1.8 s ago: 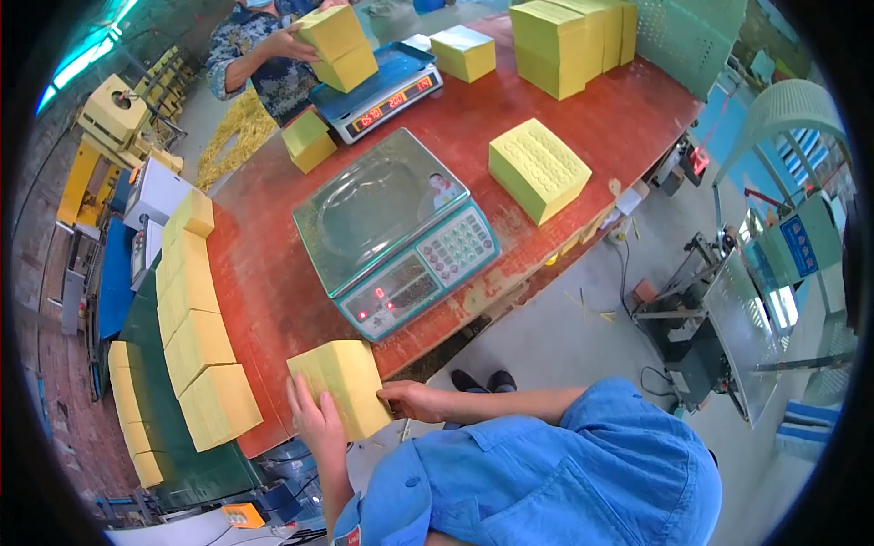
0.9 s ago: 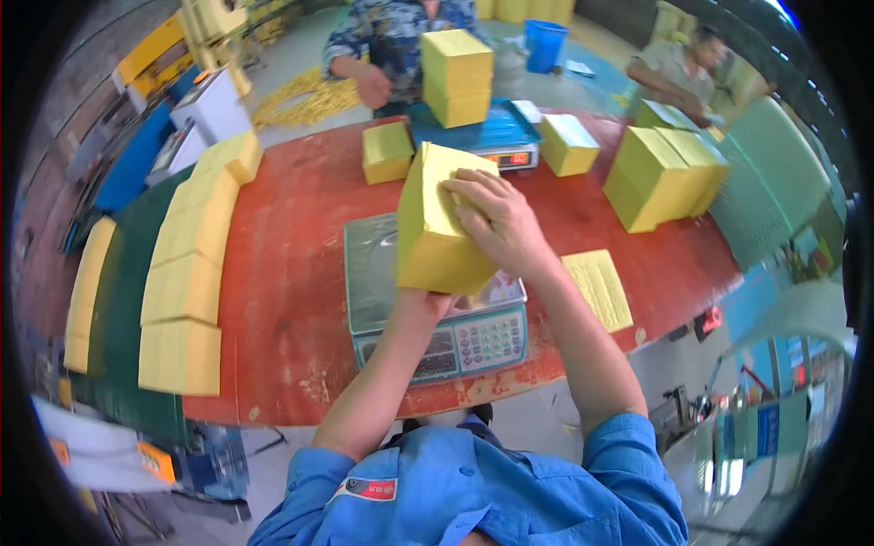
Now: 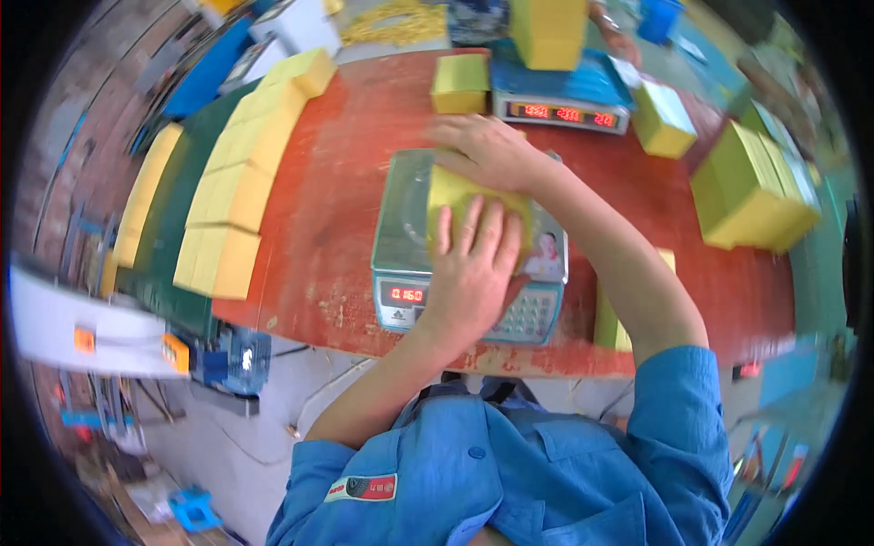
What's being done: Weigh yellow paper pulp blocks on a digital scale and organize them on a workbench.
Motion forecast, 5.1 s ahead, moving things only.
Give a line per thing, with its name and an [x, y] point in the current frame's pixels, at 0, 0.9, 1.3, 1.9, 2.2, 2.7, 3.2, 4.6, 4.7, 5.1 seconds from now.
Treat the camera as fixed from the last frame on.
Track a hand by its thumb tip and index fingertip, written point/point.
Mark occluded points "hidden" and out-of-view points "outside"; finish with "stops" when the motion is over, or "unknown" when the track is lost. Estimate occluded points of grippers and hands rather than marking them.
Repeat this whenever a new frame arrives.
yellow paper block: [621, 311] [615, 347] [606, 356] [595, 378] [588, 398] [536, 240] [465, 162] [466, 133] stops
left hand: [520, 278]/[515, 216] [528, 412]/[526, 398] [573, 386]/[575, 365] [572, 382]/[566, 352] [564, 407]/[568, 383] [499, 149]/[515, 143] [423, 108]/[452, 125] [361, 263]/[384, 226] [375, 358]/[403, 343] [420, 451]/[439, 449]
right hand: [443, 152]/[434, 130] [663, 313]/[660, 322] [659, 326]/[663, 305] [633, 378]/[619, 375] [622, 390]/[601, 383] [629, 179]/[582, 186] [546, 129]/[523, 156] [538, 302]/[520, 263] [510, 378]/[493, 343] [515, 455]/[500, 442]

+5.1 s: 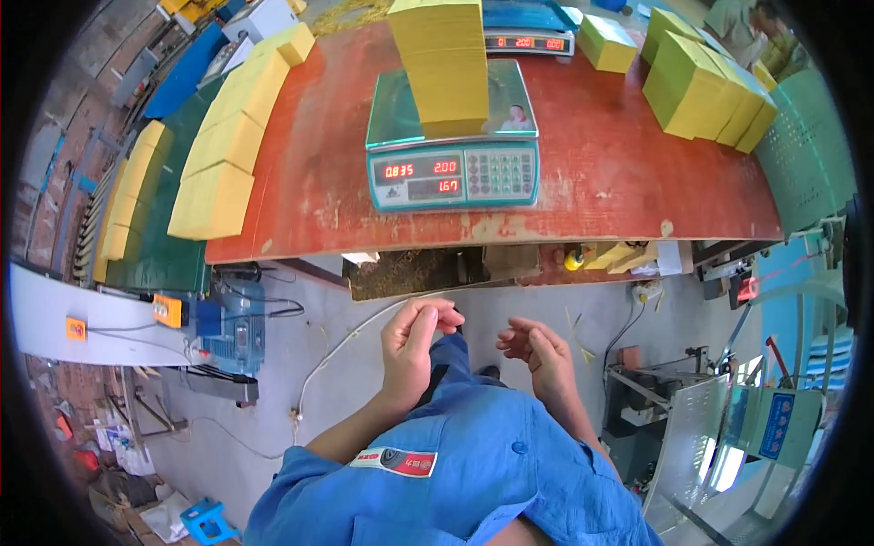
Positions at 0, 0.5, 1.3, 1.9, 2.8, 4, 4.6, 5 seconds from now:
short yellow paper stack: [425, 25] [425, 25] [425, 25] [425, 25] [451, 52] [346, 109] [317, 194] [329, 184]
left hand: [429, 309]/[450, 308] [416, 344]/[437, 342] [356, 279]/[373, 278] [302, 226]/[306, 223] [457, 20]/[452, 24] [359, 91]/[359, 89] [340, 201]/[349, 185] [339, 181]/[347, 149]
right hand: [532, 331]/[512, 322] [530, 368]/[513, 359] [472, 315]/[457, 309] [332, 253]/[325, 240] [360, 262]/[363, 252] [335, 246]/[334, 237] [360, 223]/[363, 224] [363, 207]/[368, 193]

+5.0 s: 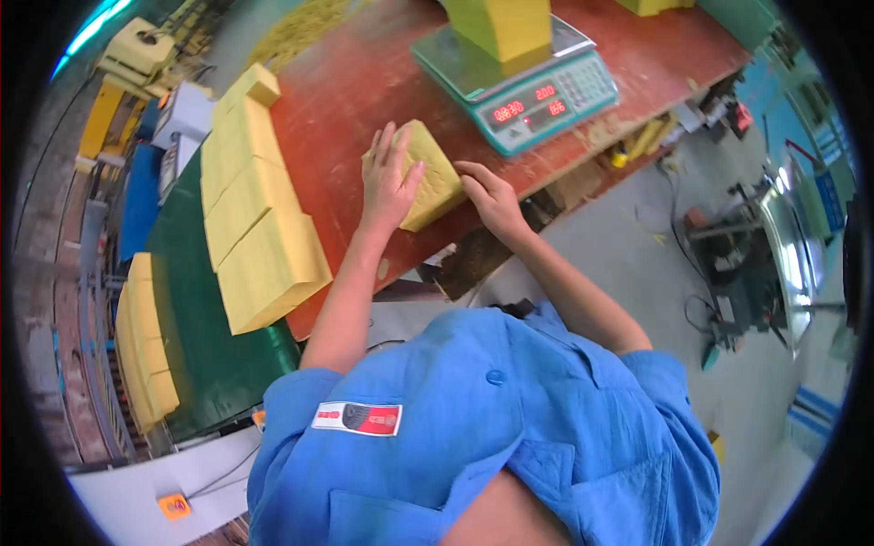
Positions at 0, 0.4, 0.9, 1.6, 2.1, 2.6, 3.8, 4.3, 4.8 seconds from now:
short yellow paper stack: [417, 175] [401, 192] [415, 181] stops
thin yellow paper bundle: hidden hidden hidden [404, 168] [423, 214] [491, 205] [646, 62] outside outside
left hand: [422, 169]/[417, 131] [381, 198]/[380, 183] [423, 232]/[408, 208] [425, 215]/[418, 202] [436, 275]/[433, 260] [473, 237]/[470, 224] [638, 67]/[626, 63] outside outside
right hand: [467, 179]/[458, 166] [431, 214]/[440, 179] [503, 232]/[495, 211] [511, 265]/[502, 248] [449, 215]/[445, 216] [537, 227]/[528, 199] [671, 67]/[658, 57] outside outside

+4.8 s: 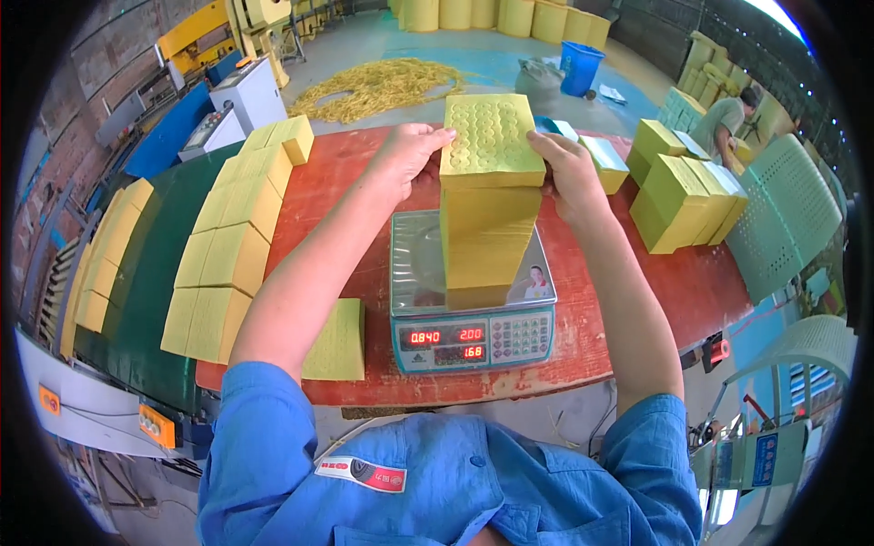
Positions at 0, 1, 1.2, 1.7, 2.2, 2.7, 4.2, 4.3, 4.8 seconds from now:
left hand: [454, 132]/[449, 147] [447, 130]/[468, 140] [447, 133]/[471, 137] [437, 138]/[459, 140] [352, 380]/[368, 385] [382, 421]/[399, 422] [401, 229]/[406, 212] [474, 195]/[471, 157] [498, 172]/[491, 153]
right hand: [534, 136]/[523, 142] [534, 147]/[528, 146] [534, 145]/[525, 146] [548, 141]/[534, 144] [540, 383]/[532, 380] [544, 418]/[536, 418] [509, 408]/[500, 406] stops

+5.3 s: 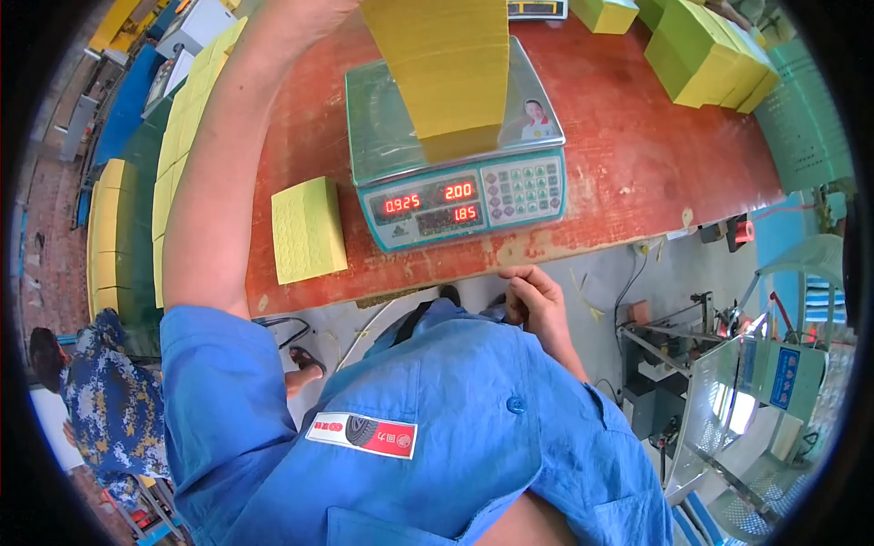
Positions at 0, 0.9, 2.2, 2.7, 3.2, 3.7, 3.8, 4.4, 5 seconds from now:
yellow paper block: [455, 100] [455, 100] [455, 100] [455, 100] [455, 100] [455, 100] [455, 100] [459, 102] [550, 111]
yellow paper block: [440, 38] [440, 38] [440, 38] [440, 38] [440, 38] [419, 29] [422, 29] [416, 41] [512, 36]
few embossed yellow sheets: hidden [465, 73] [299, 227] stops
left hand: outside [428, 188]/[441, 172] [277, 249]/[273, 240] [272, 258]/[265, 247] [255, 101]/[272, 87] outside outside outside/[401, 4] outside/[467, 11]
right hand: [514, 281]/[503, 276] [550, 200]/[508, 189] [322, 252]/[336, 202] [343, 282]/[344, 245] [514, 110]/[499, 100] outside outside [470, 14]/[445, 30] [536, 93]/[520, 106]

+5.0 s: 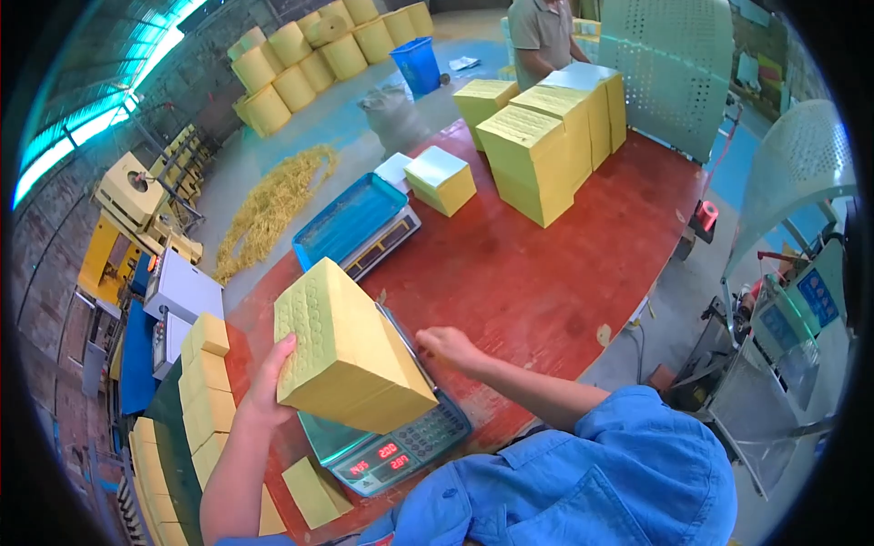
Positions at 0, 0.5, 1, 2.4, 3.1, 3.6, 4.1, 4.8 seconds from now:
yellow paper block: [393, 396] [491, 308] [511, 245] [509, 228] [499, 222] stops
yellow paper block: [341, 358] [453, 278] [478, 213] [486, 190] [483, 180] stops
thin yellow paper bundle: [307, 329] [441, 234] [468, 180] [479, 157] stops
left hand: [289, 337]/[317, 335] [420, 253]/[432, 260] [458, 198]/[469, 208] [463, 173]/[475, 186] [477, 416]/[480, 421] [418, 524]/[423, 526] outside [448, 535]/[455, 535]
right hand: [417, 335]/[416, 346] [502, 274]/[492, 287] [539, 234]/[530, 239] [510, 257]/[509, 259] [527, 264]/[526, 269] unknown

